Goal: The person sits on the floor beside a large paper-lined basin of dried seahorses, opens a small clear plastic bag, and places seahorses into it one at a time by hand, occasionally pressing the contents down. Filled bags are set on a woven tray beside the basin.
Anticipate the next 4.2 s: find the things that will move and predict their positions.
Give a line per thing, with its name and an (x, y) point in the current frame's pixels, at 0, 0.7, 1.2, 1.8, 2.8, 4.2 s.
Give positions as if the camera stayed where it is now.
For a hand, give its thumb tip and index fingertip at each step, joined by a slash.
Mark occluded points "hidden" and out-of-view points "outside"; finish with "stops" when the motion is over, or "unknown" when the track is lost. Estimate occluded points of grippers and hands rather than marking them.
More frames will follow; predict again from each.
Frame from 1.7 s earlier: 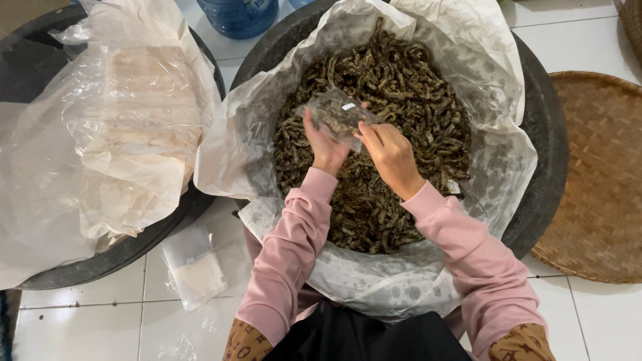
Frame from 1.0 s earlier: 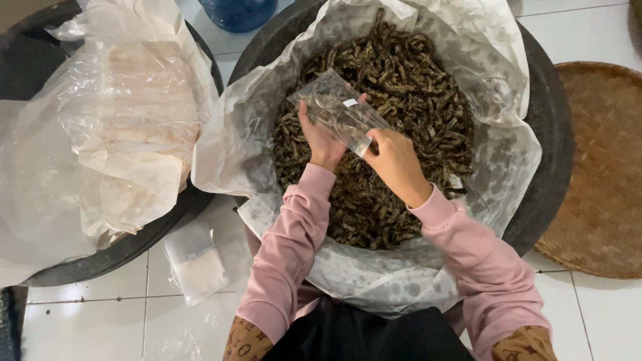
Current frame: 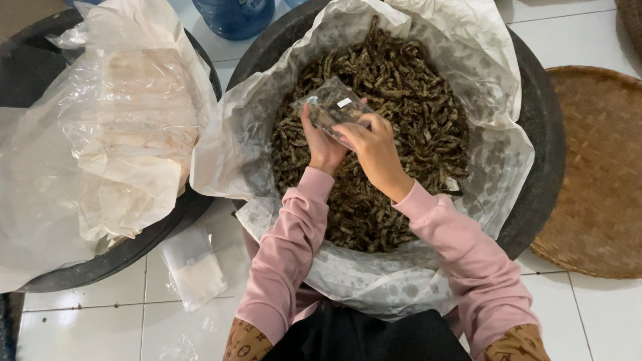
small clear plastic bag with white label: (335, 110) (328, 110) (326, 112) (337, 114) (302, 108) (343, 132)
left hand: (302, 104)/(344, 90) (302, 102)/(339, 89) (299, 105)/(339, 89) (308, 107)/(348, 97) (273, 105)/(316, 83) (315, 121)/(351, 116)
right hand: (343, 143)/(337, 127) (345, 136)/(345, 119) (347, 150)/(323, 132) (348, 149)/(325, 124) (373, 187)/(381, 165) (370, 139)/(370, 130)

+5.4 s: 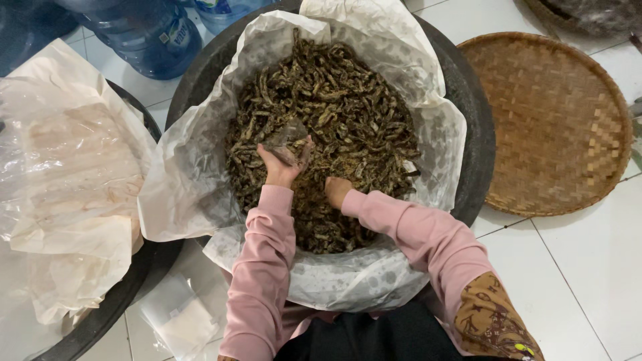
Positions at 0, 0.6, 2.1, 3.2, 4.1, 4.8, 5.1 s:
small clear plastic bag with white label: (286, 140) (287, 141) (275, 139) (266, 132) (264, 129) (259, 137) (264, 138)
left hand: (257, 144)/(296, 131) (258, 142)/(296, 131) (245, 136)/(279, 120) (229, 140)/(264, 113) (233, 132)/(278, 107) (223, 143)/(259, 118) (228, 138)/(253, 124)
right hand: (331, 193)/(329, 169) (336, 193)/(335, 178) (334, 194)/(334, 193) (328, 126)/(325, 113) (283, 134)/(280, 128) (333, 109)/(331, 104) (345, 129)/(340, 114)

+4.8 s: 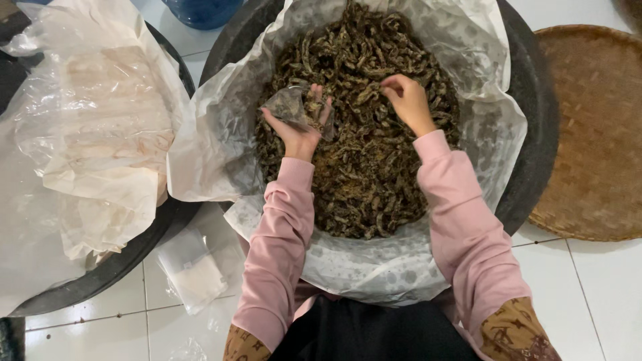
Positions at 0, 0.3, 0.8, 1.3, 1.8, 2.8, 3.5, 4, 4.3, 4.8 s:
small clear plastic bag with white label: (298, 108) (302, 109) (308, 102) (311, 106) (320, 107) (299, 91) (313, 88) (304, 92) stops
dried seahorse: hidden hidden (382, 92) (349, 99) (324, 102) hidden hidden hidden hidden hidden
left hand: (260, 109)/(301, 87) (265, 104)/(293, 93) (267, 103)/(300, 88) (279, 100)/(309, 86) (290, 98)/(311, 87) (281, 89)/(303, 80) (313, 93)/(324, 92) (303, 90)/(310, 88) (294, 86)/(300, 85) (280, 85)/(300, 77)
right hand: (384, 88)/(382, 82) (391, 112)/(387, 95) (380, 93)/(381, 84) (371, 80)/(376, 78) (353, 97)/(361, 91) (331, 123)/(321, 108) (342, 130)/(321, 115) (358, 106)/(352, 99) (349, 155)/(355, 135) (346, 169)/(348, 167)

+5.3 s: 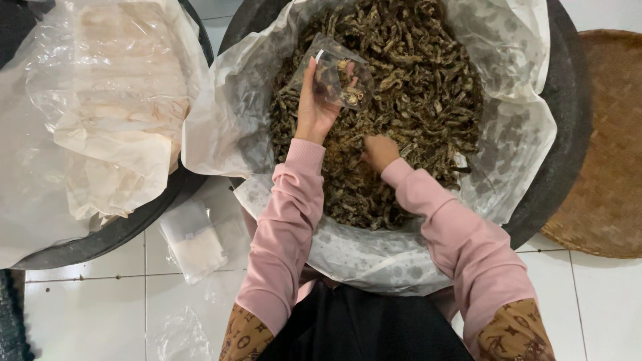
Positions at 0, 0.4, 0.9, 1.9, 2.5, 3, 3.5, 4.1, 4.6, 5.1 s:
small clear plastic bag with white label: (334, 74) (332, 73) (333, 73) (362, 90) (344, 85) (353, 93) (350, 91) (348, 85) (350, 80) (347, 78)
dried seahorse: hidden (364, 145) (379, 69) hidden hidden hidden hidden hidden hidden hidden
dried seahorse: hidden hidden hidden hidden hidden hidden hidden (385, 88) (363, 70) hidden
left hand: (310, 61)/(330, 55) (307, 63)/(325, 56) (309, 62)/(327, 57) (361, 80)/(373, 83) (328, 70)/(338, 71) (340, 74)/(351, 76) (331, 72)/(344, 73) (333, 70)/(349, 71) (340, 70)/(356, 70) (343, 74)/(356, 72)
right hand: (362, 153)/(366, 145) (358, 158)/(366, 148) (387, 85)/(392, 78) (395, 96)/(388, 90) (410, 104)/(408, 96) (404, 150)/(401, 138) (408, 144)/(409, 136) (398, 97)/(409, 93) (375, 79)/(373, 72) (385, 90)/(365, 67)

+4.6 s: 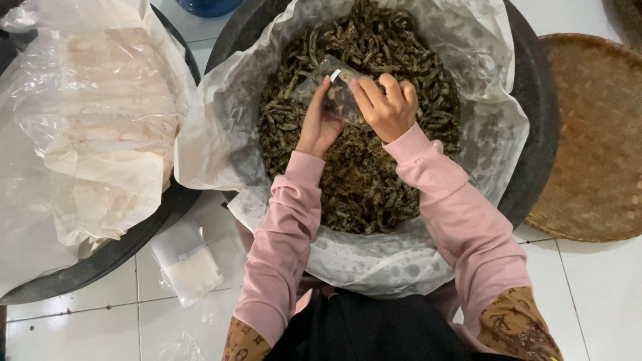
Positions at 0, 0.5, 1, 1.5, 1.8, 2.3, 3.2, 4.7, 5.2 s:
small clear plastic bag with white label: (335, 88) (332, 87) (323, 82) (324, 84) (322, 82) (333, 86) (325, 72) (315, 73) (318, 75)
dried seahorse: hidden hidden hidden hidden hidden (386, 111) (352, 91) hidden hidden
left hand: (325, 80)/(339, 79) (328, 83)/(340, 81) (302, 81)/(314, 74) (298, 83)/(313, 82) (297, 83)/(315, 83) (312, 80)/(323, 78) (319, 82)/(330, 74) (306, 81)/(318, 74) (303, 85)/(319, 75)
right hand: (358, 85)/(357, 79) (369, 96)/(349, 75) (403, 89)/(392, 85) (403, 176)/(395, 162) (402, 172)/(401, 162) (402, 114)/(402, 102) (368, 91)/(372, 70) (347, 105)/(350, 83) (356, 86)/(356, 70)

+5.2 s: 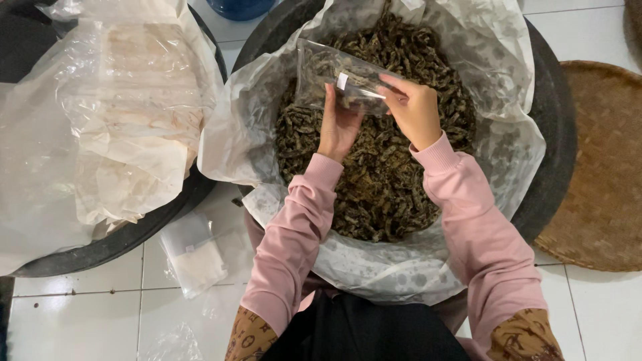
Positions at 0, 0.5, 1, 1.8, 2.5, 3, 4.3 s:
small clear plastic bag with white label: (345, 79) (347, 84) (357, 90) (388, 90) outside (610, 234) (623, 211)
left hand: (330, 88)/(345, 81) (348, 93)/(352, 88) (355, 96)/(358, 92) (394, 113)/(408, 105) (458, 182)/(465, 180) (460, 171)/(465, 173) (233, 246)/(200, 253)
right hand: (381, 92)/(382, 78) (376, 89)/(380, 84) (394, 92)/(387, 75) (430, 92)/(425, 85) outside outside (392, 198)/(390, 189)

